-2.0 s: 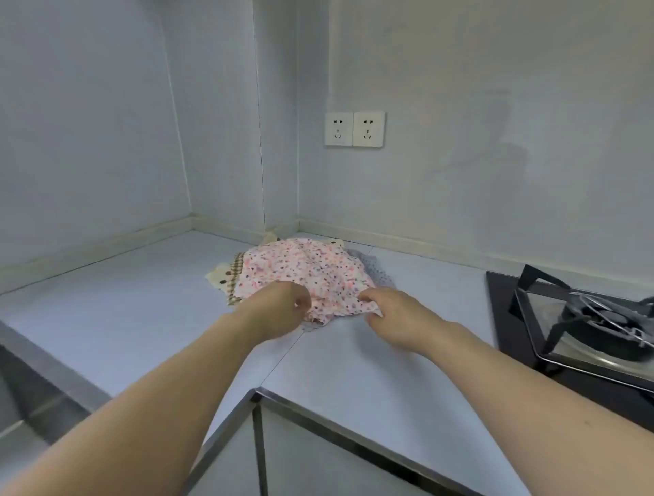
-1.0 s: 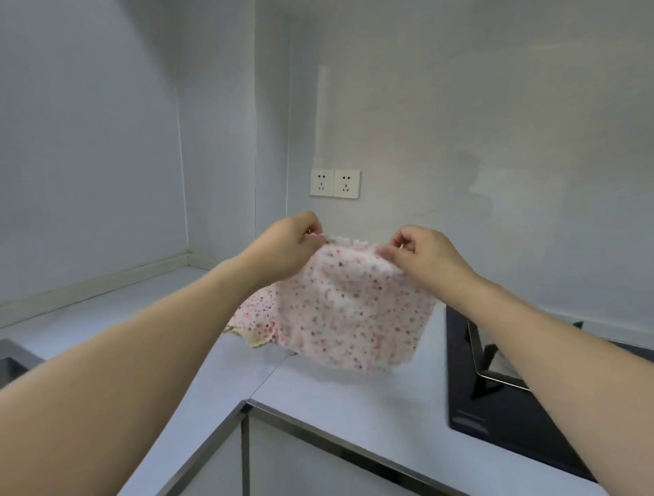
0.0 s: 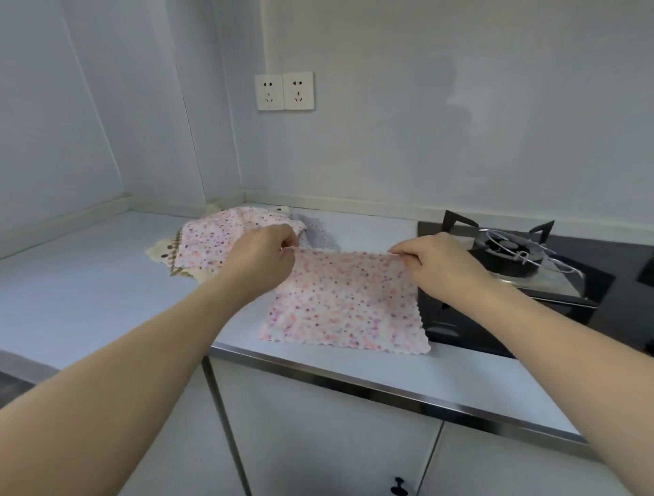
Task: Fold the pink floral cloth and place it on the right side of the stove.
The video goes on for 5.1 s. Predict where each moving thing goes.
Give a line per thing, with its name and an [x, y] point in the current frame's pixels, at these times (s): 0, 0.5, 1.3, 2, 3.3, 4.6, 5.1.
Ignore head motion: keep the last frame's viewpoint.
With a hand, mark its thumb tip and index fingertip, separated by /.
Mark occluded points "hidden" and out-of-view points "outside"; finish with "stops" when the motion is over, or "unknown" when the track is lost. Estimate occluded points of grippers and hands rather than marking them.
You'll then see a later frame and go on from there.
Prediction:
pink floral cloth: [346, 301] [347, 325] [337, 327] [428, 285] [335, 309] [321, 309] [298, 333]
left hand: [286, 246]/[294, 246] [283, 330]/[291, 330] [291, 283]/[279, 284] [266, 192]/[256, 235] [311, 289]/[317, 274] [261, 295]/[272, 299] [259, 332]/[264, 330]
right hand: [403, 249]/[387, 246] [413, 349]/[402, 343] [427, 310]/[426, 311] outside/[615, 220] [365, 277]/[363, 264] [268, 368]/[296, 342] [321, 327]/[321, 334]

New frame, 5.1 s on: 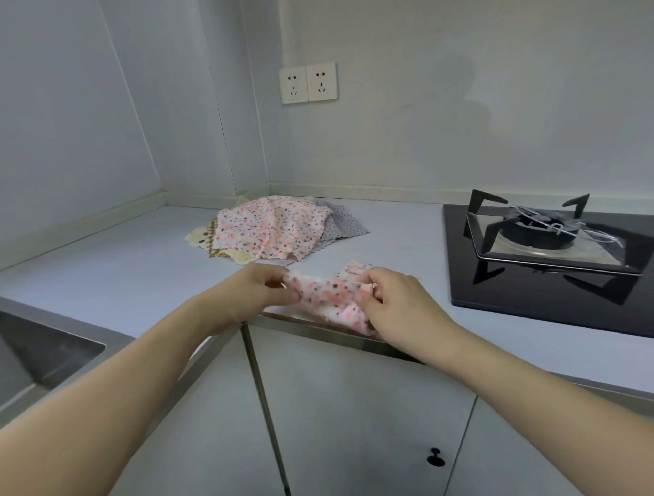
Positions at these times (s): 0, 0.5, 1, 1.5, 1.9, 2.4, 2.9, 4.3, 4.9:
pink floral cloth: [335, 297] [371, 285] [376, 288] [370, 283] [369, 288] [375, 294] [379, 285] [412, 233] [462, 158]
left hand: [298, 297]/[303, 296] [352, 257]/[346, 264] [371, 261]/[362, 251] [374, 299]/[368, 283] [387, 294]/[373, 295] [379, 284]/[361, 277] [363, 230]/[361, 247] [386, 190]/[385, 209] [434, 119]/[441, 133]
right hand: [357, 288]/[358, 296] [405, 265]/[409, 277] [405, 274]/[414, 279] [412, 281]/[420, 277] [409, 284]/[421, 280] [406, 284]/[420, 293] [409, 256]/[400, 257] [458, 188]/[443, 206] [483, 134]/[468, 146]

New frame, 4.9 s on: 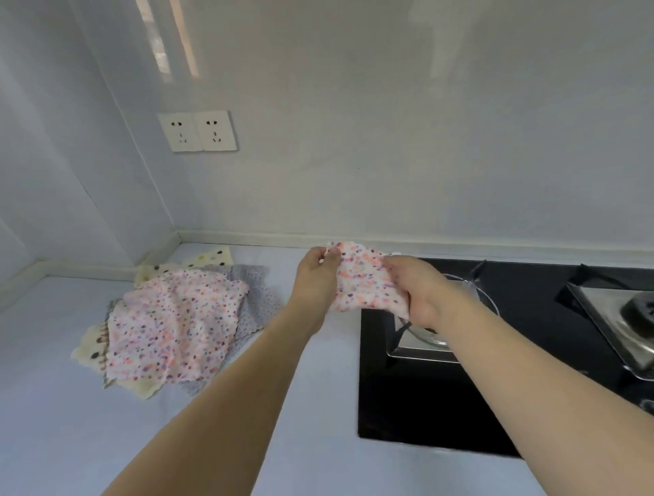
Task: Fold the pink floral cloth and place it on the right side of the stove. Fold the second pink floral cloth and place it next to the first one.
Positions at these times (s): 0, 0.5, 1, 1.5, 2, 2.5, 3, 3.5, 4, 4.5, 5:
pink floral cloth: [364, 278] [549, 296] outside outside outside outside outside outside hidden hidden hidden
left hand: [331, 248]/[340, 260] [523, 249]/[519, 258] outside outside outside outside outside [503, 269]/[484, 252] [228, 296]/[232, 282] [160, 365]/[178, 357] [178, 376]/[183, 363]
right hand: [381, 263]/[368, 271] [600, 304]/[578, 300] outside outside outside outside outside [561, 263]/[540, 232] [316, 276]/[306, 252] [185, 366]/[196, 357] [205, 356]/[204, 364]

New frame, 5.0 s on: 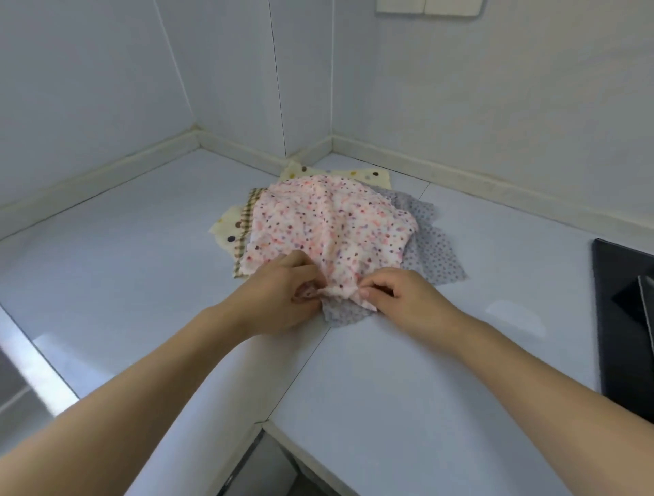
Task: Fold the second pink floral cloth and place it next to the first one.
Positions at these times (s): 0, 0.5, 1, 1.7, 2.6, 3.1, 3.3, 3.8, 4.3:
pink floral cloth: [329, 233] [408, 286] [421, 354] [411, 348] [418, 348] [435, 338] [459, 341] [433, 331] [412, 337]
left hand: [317, 299]/[325, 286] [312, 304]/[322, 310] [348, 268]/[364, 281] [325, 438]/[337, 437] [336, 386]/[318, 390] [343, 381]/[327, 391] [363, 391]/[339, 399] [337, 353]/[337, 354] [357, 404]/[367, 350]
right hand: [359, 289]/[355, 299] [649, 403]/[609, 415] outside [532, 470]/[508, 454] [514, 468]/[515, 473] [579, 452]/[560, 453] outside/[625, 427] [540, 330]/[532, 327] [426, 361]/[444, 318]

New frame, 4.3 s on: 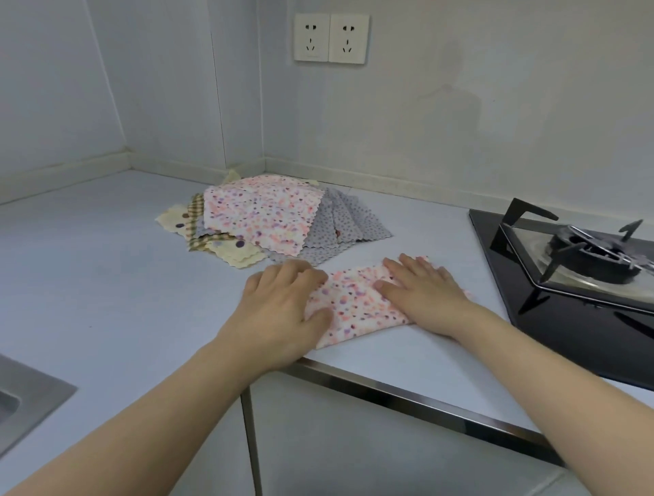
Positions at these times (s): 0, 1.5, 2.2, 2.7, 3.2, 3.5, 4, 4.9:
pink floral cloth: [361, 300] [379, 297] [376, 300] [383, 326] [392, 324] [397, 311] [408, 320] [406, 317]
left hand: [328, 303]/[328, 272] [344, 307]/[325, 270] [329, 294]/[326, 273] [296, 367]/[309, 331] [358, 273]/[337, 293] [379, 271]/[369, 281] [401, 285]/[390, 270] [425, 362]/[402, 303]
right hand: [376, 282]/[383, 256] [431, 271]/[452, 271] [431, 265]/[423, 250] [367, 431]/[371, 393] [435, 292]/[429, 304] [443, 291]/[445, 297] [444, 297]/[447, 314] [456, 308]/[452, 312]

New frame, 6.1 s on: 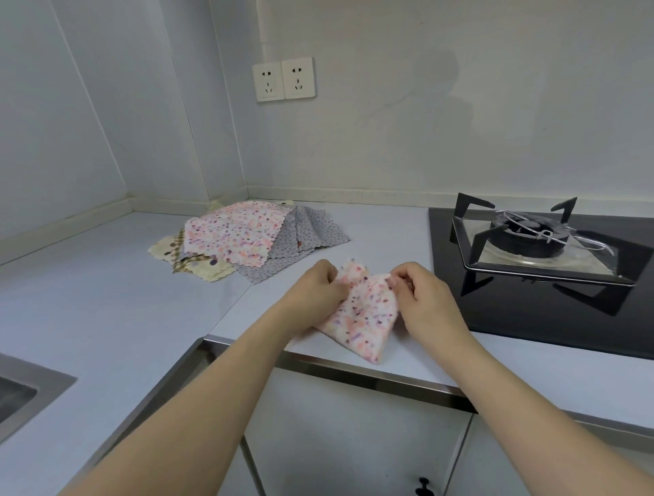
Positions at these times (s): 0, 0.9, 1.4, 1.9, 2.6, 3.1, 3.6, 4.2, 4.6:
pink floral cloth: [360, 311] [348, 285] [417, 256] [463, 178] outside outside outside outside outside
left hand: [347, 288]/[341, 283] [322, 252]/[327, 263] [378, 213]/[373, 240] [431, 151]/[427, 165] outside outside outside outside outside
right hand: [392, 275]/[389, 278] [382, 248]/[383, 254] [464, 211]/[458, 223] [507, 140]/[497, 166] outside outside outside outside outside

